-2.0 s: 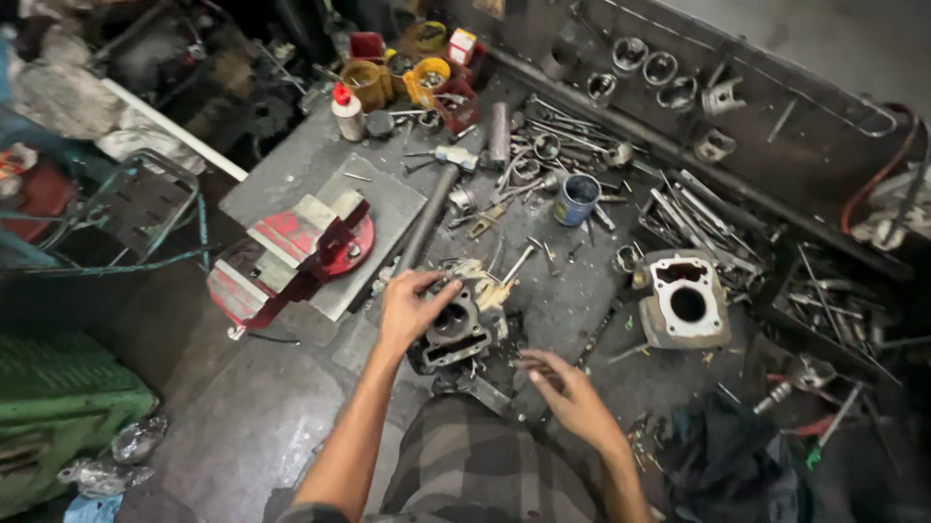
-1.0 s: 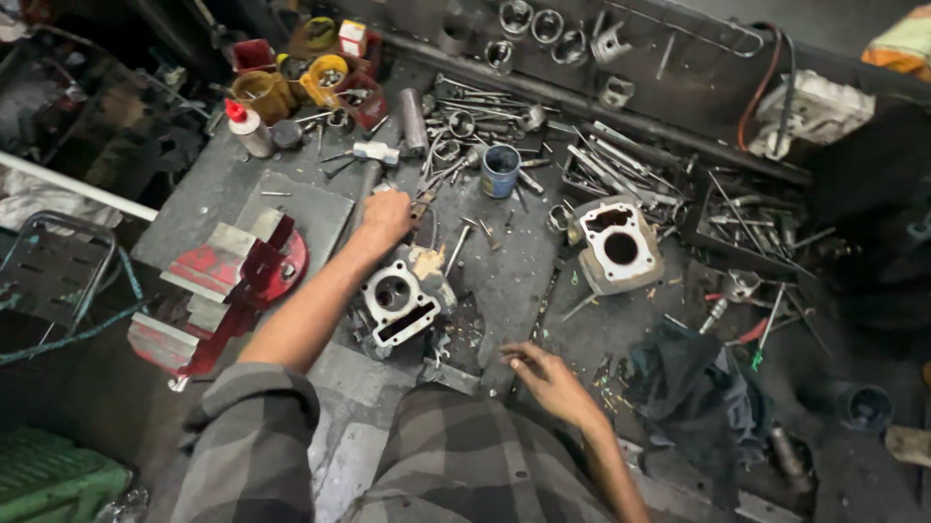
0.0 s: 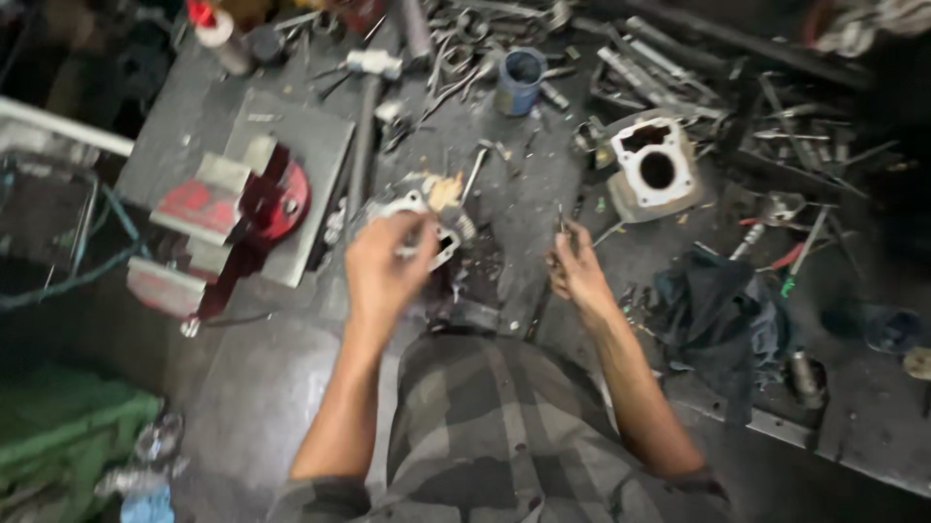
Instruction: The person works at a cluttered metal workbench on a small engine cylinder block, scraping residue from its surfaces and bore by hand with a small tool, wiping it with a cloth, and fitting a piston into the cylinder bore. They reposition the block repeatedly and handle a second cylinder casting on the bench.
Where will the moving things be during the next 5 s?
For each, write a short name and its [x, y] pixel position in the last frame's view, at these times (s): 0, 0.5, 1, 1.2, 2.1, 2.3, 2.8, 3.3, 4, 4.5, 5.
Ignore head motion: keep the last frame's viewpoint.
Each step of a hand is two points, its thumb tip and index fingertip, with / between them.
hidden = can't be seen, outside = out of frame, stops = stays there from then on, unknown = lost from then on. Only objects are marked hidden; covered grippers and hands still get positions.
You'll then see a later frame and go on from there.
small engine cylinder head: [425, 235] [424, 241] [422, 263] [415, 263] [443, 259] [439, 257] [432, 252] [434, 240] [444, 250] stops
brass-handled scraper tool: [563, 237] [495, 275] [493, 272] [497, 257] [480, 252] [463, 263] [451, 269] hidden hidden hidden hidden
left hand: [435, 230]/[431, 219] [399, 194]/[389, 185] [387, 232]/[381, 229] [373, 231]/[362, 233] [400, 266]/[389, 261] [400, 268]/[389, 265] [455, 283]/[456, 263] [445, 284]/[448, 268] [459, 309]/[403, 226] [455, 306]/[404, 225] [452, 305]/[408, 226]
right hand: [558, 238]/[555, 228] [488, 278]/[486, 268] [482, 274]/[488, 264] [488, 265]/[498, 244] [487, 259]/[480, 243] [467, 269]/[461, 256] [455, 278]/[447, 245] [394, 252]/[385, 232] [466, 238]/[470, 275] [438, 244]/[465, 270] [451, 240]/[478, 265]

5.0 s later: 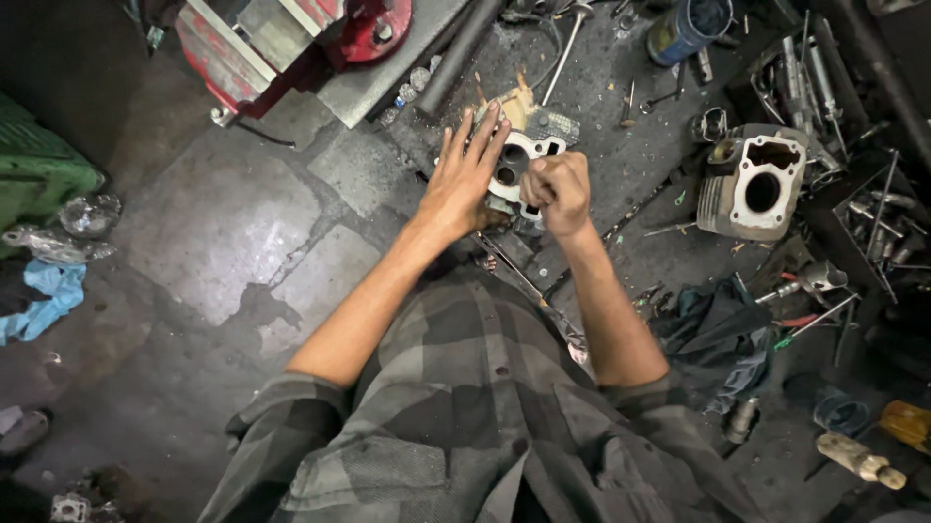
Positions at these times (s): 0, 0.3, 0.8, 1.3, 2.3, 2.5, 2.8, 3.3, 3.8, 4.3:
small engine cylinder head: [521, 163] [513, 167] [525, 167] [517, 161] [517, 161] [517, 161] [517, 161] [493, 160] [519, 134] [516, 143]
brass-handled scraper tool: hidden hidden hidden [644, 231] [705, 197] [718, 206] [625, 229] [536, 195] [545, 185] [533, 196]
left hand: [498, 225]/[504, 122] [486, 212]/[507, 119] [534, 216]/[535, 137] [609, 228]/[624, 207] outside [450, 2]/outside [469, 123]/[447, 119] [456, 121]/[455, 124] [505, 106]/[492, 99] [510, 116]/[481, 116]
right hand: [548, 160]/[557, 199] [550, 169]/[563, 183] [830, 154]/[778, 192] [772, 236]/[721, 261] [735, 207]/[722, 191] [720, 233]/[719, 223] [618, 231]/[610, 216] [529, 204]/[521, 198] [538, 201]/[546, 170] [526, 196]/[527, 185]

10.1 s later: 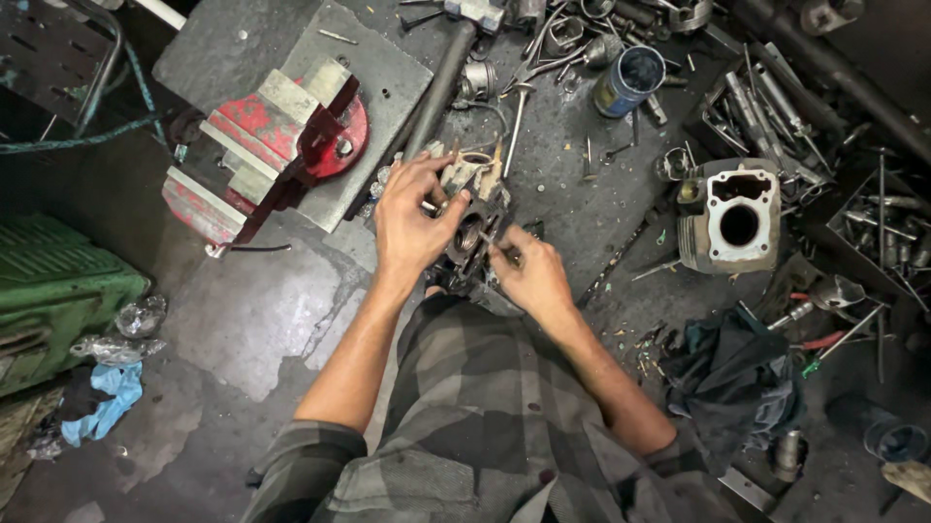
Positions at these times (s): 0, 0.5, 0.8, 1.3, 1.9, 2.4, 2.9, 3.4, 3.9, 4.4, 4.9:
brass-handled scraper tool: [506, 254] [507, 250] [504, 252] [500, 249] [491, 247] [496, 235] [497, 235] [483, 247] [486, 245] [503, 223] [495, 234]
left hand: [461, 196]/[435, 206] [459, 194]/[433, 205] [457, 192]/[431, 204] [449, 184]/[422, 197] [449, 185]/[421, 198] [447, 184]/[420, 197] [443, 184]/[419, 196] [439, 185]/[416, 197] [443, 186]/[422, 196] [448, 188]/[430, 184] [448, 187]/[425, 198]
right hand: [488, 256]/[496, 253] [486, 253]/[496, 250] [489, 254]/[496, 249] [482, 246]/[488, 242] [476, 243]/[484, 241] [476, 239]/[483, 236] [478, 236]/[483, 232] [474, 239]/[481, 232] [482, 238]/[489, 230] [488, 229]/[495, 220] [484, 240]/[488, 228]

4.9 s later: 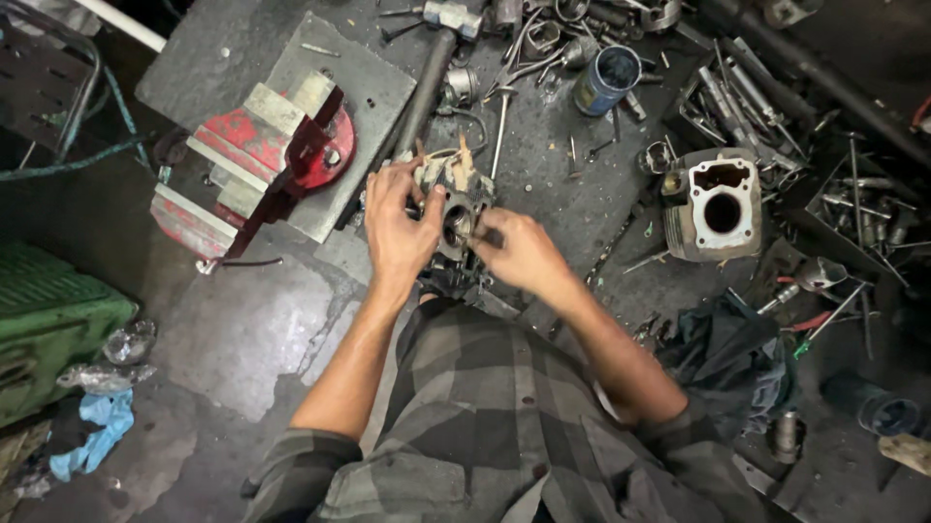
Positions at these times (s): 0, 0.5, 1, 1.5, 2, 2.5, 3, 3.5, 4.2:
brass-handled scraper tool: [486, 235] [496, 236] [487, 242] [487, 246] [497, 241] [488, 248] [487, 242] [491, 237] [489, 256]
left hand: [438, 191]/[415, 203] [456, 201]/[431, 210] [465, 206]/[440, 216] [454, 198]/[427, 206] [449, 196]/[423, 205] [441, 193]/[414, 202] [445, 194]/[418, 205] [443, 194]/[416, 202] [452, 197]/[428, 206]
right hand: [476, 242]/[479, 230] [479, 250]/[488, 241] [476, 258]/[476, 244] [474, 249]/[480, 242] [473, 248]/[484, 244] [467, 249]/[476, 245] [463, 247]/[471, 246] [468, 245]/[478, 243] [470, 255]/[479, 256]

